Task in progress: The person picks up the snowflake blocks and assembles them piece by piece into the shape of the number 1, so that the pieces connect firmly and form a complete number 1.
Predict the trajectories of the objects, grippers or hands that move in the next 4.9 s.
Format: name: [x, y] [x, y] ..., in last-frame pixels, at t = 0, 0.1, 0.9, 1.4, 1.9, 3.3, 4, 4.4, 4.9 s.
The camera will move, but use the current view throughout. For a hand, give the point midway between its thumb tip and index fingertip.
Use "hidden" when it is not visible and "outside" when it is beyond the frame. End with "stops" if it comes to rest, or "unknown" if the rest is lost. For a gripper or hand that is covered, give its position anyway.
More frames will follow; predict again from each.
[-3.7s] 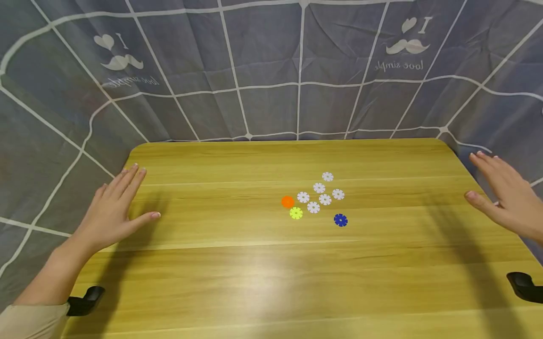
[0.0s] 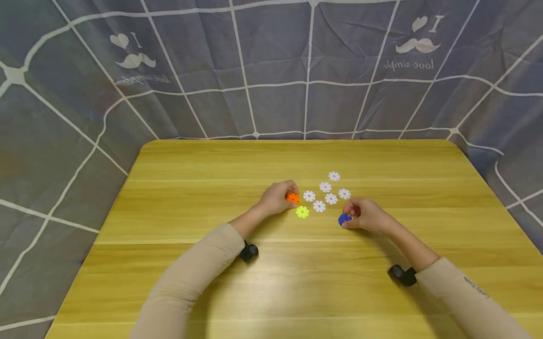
orange snowflake block: [293, 198] [292, 198] [290, 204] [295, 215] [297, 221] [287, 219] stops
blue snowflake block: [345, 219] [345, 220] [332, 214] [319, 217] [313, 214] [300, 213] [295, 216] stops
left hand: [294, 200] [293, 200] [290, 202] [296, 212] [296, 217] [286, 215] [283, 219] stops
right hand: [342, 221] [342, 221] [330, 213] [316, 215] [312, 213] [301, 217] [297, 220] stops

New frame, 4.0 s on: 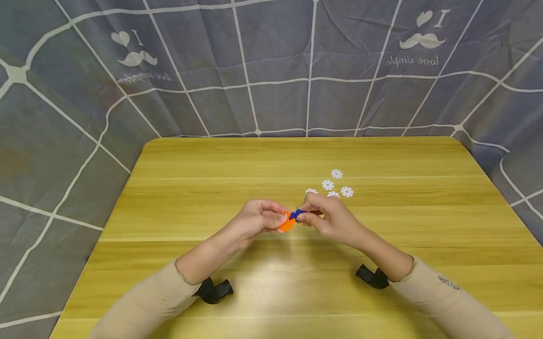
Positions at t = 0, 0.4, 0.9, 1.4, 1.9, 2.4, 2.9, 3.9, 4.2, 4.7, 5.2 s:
blue snowflake block: [297, 215] [296, 213] [297, 213] [295, 214] [296, 213] [295, 214] [295, 211] [292, 217] [292, 216] [289, 211] [286, 210]
right hand: [299, 219] [295, 217] [295, 216] [295, 213] [297, 213] [296, 215] [294, 210] [289, 215] [300, 206] [330, 195] [345, 190]

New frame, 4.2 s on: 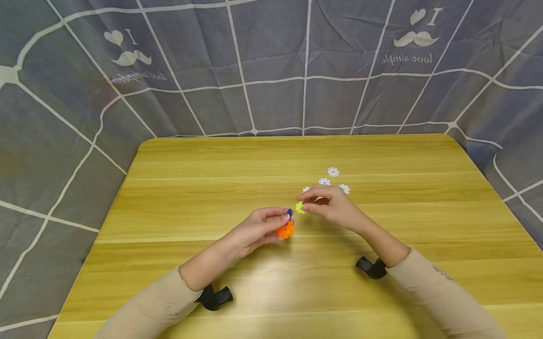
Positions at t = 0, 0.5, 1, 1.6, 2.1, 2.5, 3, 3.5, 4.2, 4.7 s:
white snowflake block: [344, 188] [343, 189] [342, 190] [343, 188] [344, 188] [333, 186] [316, 187] [301, 197] [296, 199] [293, 199]
right hand: [297, 205] [327, 193] [341, 188] [339, 188] [341, 189] [331, 184] [314, 184] [299, 193] [292, 196] [290, 197]

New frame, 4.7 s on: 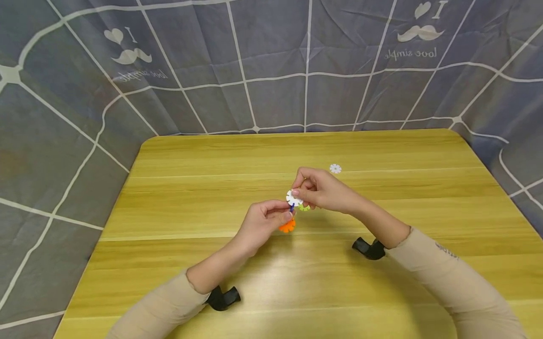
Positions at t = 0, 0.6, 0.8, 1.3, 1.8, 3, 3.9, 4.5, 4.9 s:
white snowflake block: [294, 198] [291, 199] [290, 198] [289, 197] [288, 199] [286, 201] stops
left hand: [291, 212] [289, 211] [287, 209] [286, 209] [285, 210] [283, 205] stops
right hand: [291, 196] [289, 196] [288, 195] [287, 195] [287, 197] [285, 197] [291, 196] [313, 181] [330, 172]

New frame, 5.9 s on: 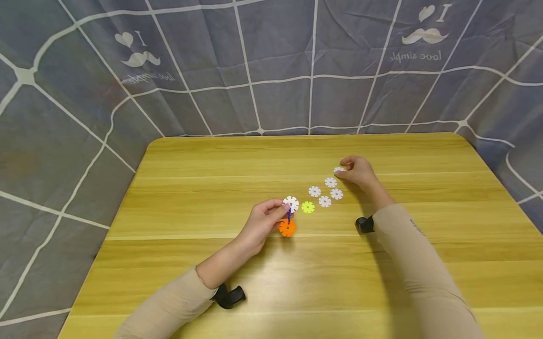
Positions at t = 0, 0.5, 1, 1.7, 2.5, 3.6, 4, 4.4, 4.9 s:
white snowflake block: [339, 170] [340, 171] [332, 171] [300, 183] [292, 194] [285, 194] [291, 192] [294, 193] [297, 195]
right hand: [336, 169] [338, 172] [329, 168] [298, 180] [290, 190] [281, 194] [287, 192] [289, 190] [293, 193]

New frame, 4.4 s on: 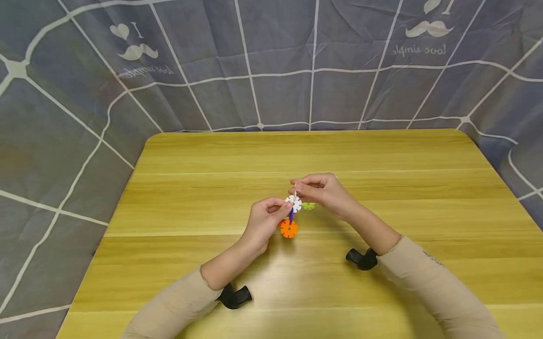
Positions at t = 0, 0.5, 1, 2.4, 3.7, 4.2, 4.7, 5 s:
orange snowflake block: [289, 229] [289, 229] [289, 236] [285, 240] stops
blue snowflake block: [291, 216] [292, 216] [292, 221] [288, 225] stops
white snowflake block: [294, 203] [296, 205] [297, 211] [291, 216] stops
white snowflake block: [296, 190] [299, 192] [297, 199] [293, 202] stops
right hand: [290, 187] [294, 191] [295, 197] [316, 190] [336, 191] stops

